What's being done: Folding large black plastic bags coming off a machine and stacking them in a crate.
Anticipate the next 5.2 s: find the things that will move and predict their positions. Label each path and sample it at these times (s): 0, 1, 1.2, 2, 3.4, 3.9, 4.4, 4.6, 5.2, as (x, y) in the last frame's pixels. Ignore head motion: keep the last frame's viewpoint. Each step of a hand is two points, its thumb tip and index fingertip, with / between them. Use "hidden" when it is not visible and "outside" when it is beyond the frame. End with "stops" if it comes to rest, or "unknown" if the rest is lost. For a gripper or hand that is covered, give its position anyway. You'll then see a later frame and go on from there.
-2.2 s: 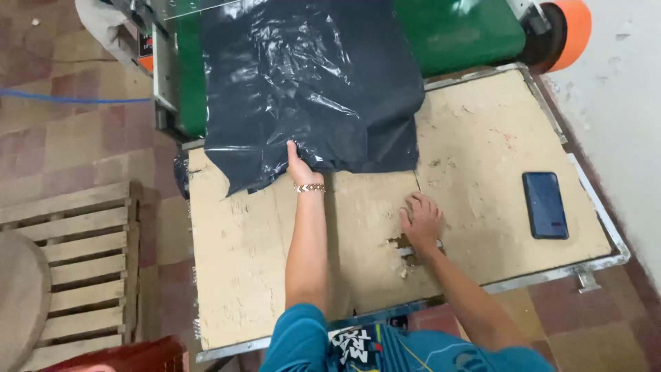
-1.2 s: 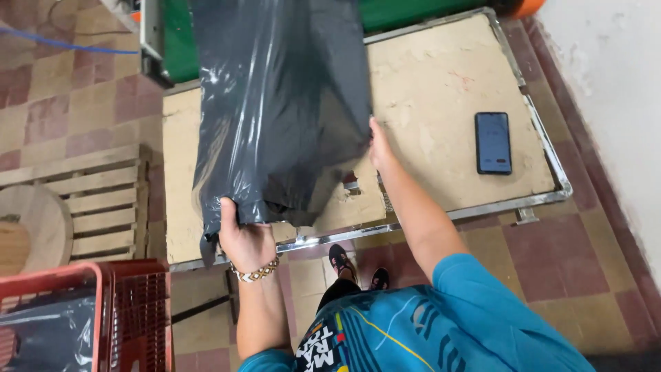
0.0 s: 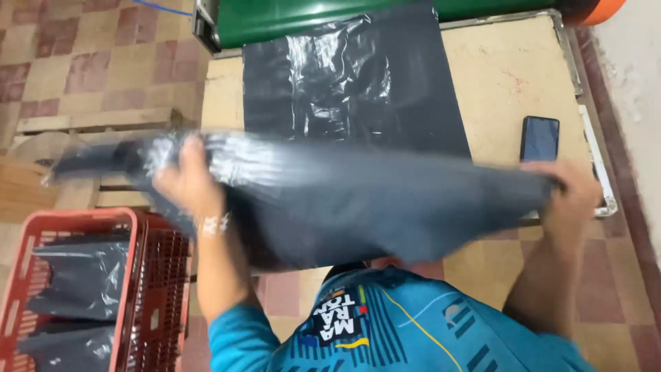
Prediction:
stack of black plastic bags: (346, 165) (348, 123) (346, 125) (349, 130) (358, 112) (356, 140) (354, 151) (349, 144) (358, 145)
left hand: (191, 138)/(199, 147) (239, 215)/(237, 230) (266, 203)/(250, 193) (311, 154)/(298, 133) (314, 72)/(318, 76) (220, 102)/(251, 107) (247, 114)/(235, 105) (302, 100)/(295, 78) (256, 96)/(254, 92)
right hand: (550, 179)/(525, 168) (468, 197)/(476, 207) (425, 195)/(439, 182) (400, 137)/(413, 114) (424, 39)/(434, 37) (446, 96)/(441, 96) (466, 122)/(446, 114) (380, 96)/(383, 84) (437, 80)/(446, 77)

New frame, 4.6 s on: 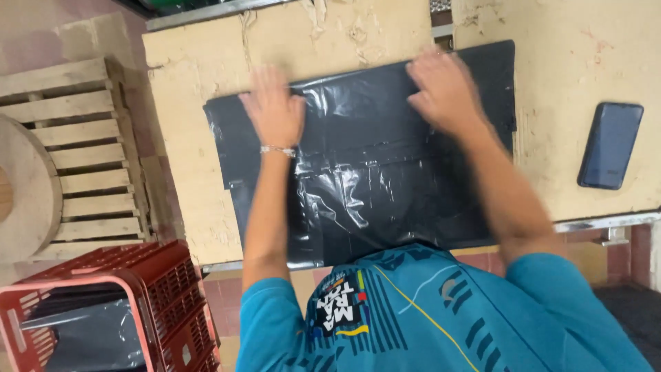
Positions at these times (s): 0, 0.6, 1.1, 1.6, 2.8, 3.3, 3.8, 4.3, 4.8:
stack of black plastic bags: (367, 160) (376, 154) (374, 159) (368, 156) (370, 154) (372, 177) (425, 156) (428, 154) (428, 172)
left hand: (293, 98)/(277, 65) (226, 95)/(221, 91) (220, 198)/(222, 198) (252, 224)/(256, 221) (285, 184)/(247, 155) (327, 265)/(314, 254) (352, 168)/(342, 176) (378, 150)/(363, 136) (424, 150)/(418, 135)
right hand: (408, 94)/(409, 67) (483, 47)/(496, 43) (526, 156)/(522, 155) (495, 192)/(494, 188) (450, 128)/(483, 97) (336, 251)/(337, 225) (433, 204)/(417, 200) (439, 218)/(447, 218) (476, 169)/(479, 163)

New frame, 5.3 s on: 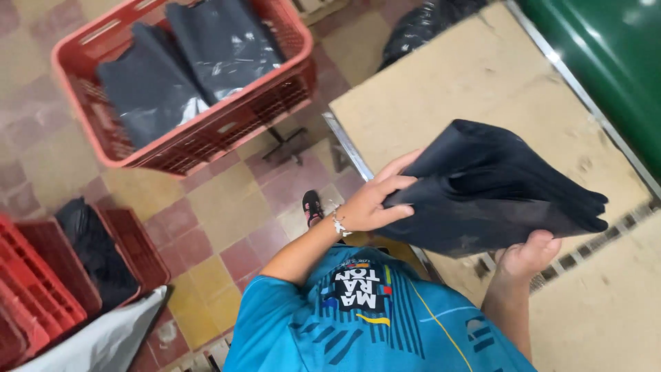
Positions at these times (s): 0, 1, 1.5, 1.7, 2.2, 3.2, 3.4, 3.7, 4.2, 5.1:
stack of black plastic bags: (494, 191) (120, 62) (116, 61) (131, 74) (136, 73) (170, 66) (170, 66) (170, 66) (170, 66) hidden
left hand: (412, 209)/(422, 181) (80, 54)/(48, 47) (130, 30)/(95, 34) (134, 23)/(106, 41) (150, 31)/(115, 44) (135, 22)/(116, 36) (134, 15)/outside (303, 85)/(300, 61) (429, 181)/(435, 158) (455, 185)/(461, 152)
right hand: (547, 231)/(554, 212) (167, 62)/(177, 61) (140, 119)/(146, 121) (160, 139)/(158, 141) (163, 136)/(166, 136) (269, 94)/(264, 93) (357, 142)/(353, 141) (451, 227)/(448, 223) (510, 283)/(528, 287) (495, 262)/(531, 285)

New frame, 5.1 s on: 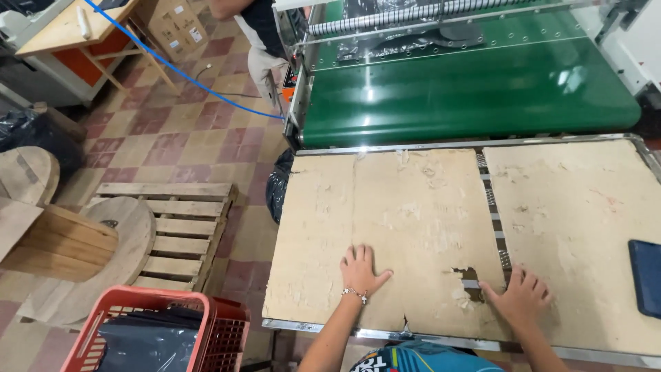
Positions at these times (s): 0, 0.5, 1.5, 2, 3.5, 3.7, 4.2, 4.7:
stack of black plastic bags: (403, 31) (403, 31) (403, 31) (413, 89) (423, 192) (424, 188) (425, 191) (429, 214)
left hand: (392, 272)/(369, 249) (389, 271)/(368, 248) (398, 168)/(395, 174) (380, 137)/(390, 143) (361, 117)/(350, 105) (346, 198)/(325, 193) (309, 262)/(304, 269) (315, 278)/(301, 275)
right hand: (481, 283)/(518, 268) (482, 284)/(513, 270) (446, 261)/(447, 254) (459, 248)/(457, 245) (546, 218)/(552, 205) (523, 214)/(544, 210) (547, 286)/(559, 287) (556, 299)/(574, 296)

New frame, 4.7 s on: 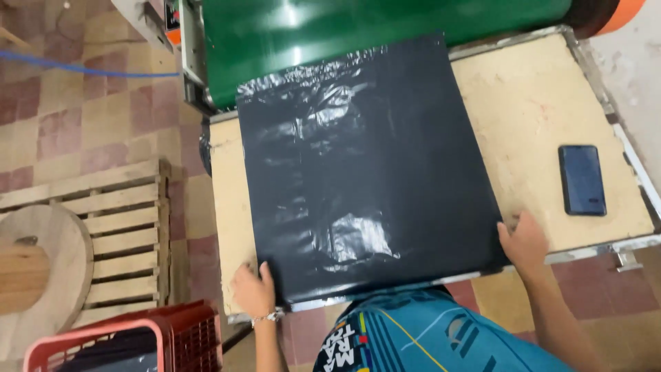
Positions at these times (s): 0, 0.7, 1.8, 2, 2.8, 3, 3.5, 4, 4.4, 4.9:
stack of black plastic bags: (367, 174) (364, 167) (366, 189) (372, 186) (382, 196) (381, 184) (388, 205) (390, 208) (378, 212) (375, 200)
left hand: (265, 262)/(249, 262) (384, 156)/(371, 132) (254, 168)/(248, 161) (275, 155)/(263, 139) (267, 157)/(265, 150) (253, 153)/(250, 146) (272, 264)/(271, 259) (300, 275)/(289, 244) (370, 241)/(358, 212) (343, 200)/(321, 178)
right hand: (497, 222)/(512, 215) (427, 88)/(450, 76) (476, 130)/(463, 134) (438, 124)/(435, 117) (441, 116)/(435, 111) (452, 100)/(452, 97) (484, 211)/(485, 213) (458, 230)/(460, 218) (357, 238)/(357, 208) (387, 182)/(398, 157)

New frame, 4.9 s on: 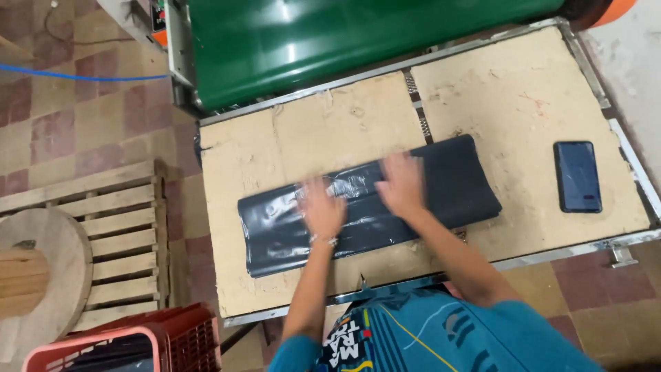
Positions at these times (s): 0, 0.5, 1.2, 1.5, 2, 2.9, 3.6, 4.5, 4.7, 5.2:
stack of black plastic bags: (367, 205) (366, 207) (403, 238) (416, 211) (429, 210) (436, 217) (391, 272) outside outside outside
left hand: (337, 203)/(313, 182) (297, 228)/(270, 207) (365, 253)/(366, 255) (349, 202)/(351, 217) (371, 229)/(366, 231) (399, 193)/(380, 188) (347, 298)/(313, 278) outside outside outside
right hand: (381, 183)/(391, 158) (436, 168)/(458, 141) (369, 291)/(370, 289) (443, 250)/(418, 250) (449, 267)/(443, 259) (481, 206)/(498, 199) (427, 227)/(425, 210) outside outside outside

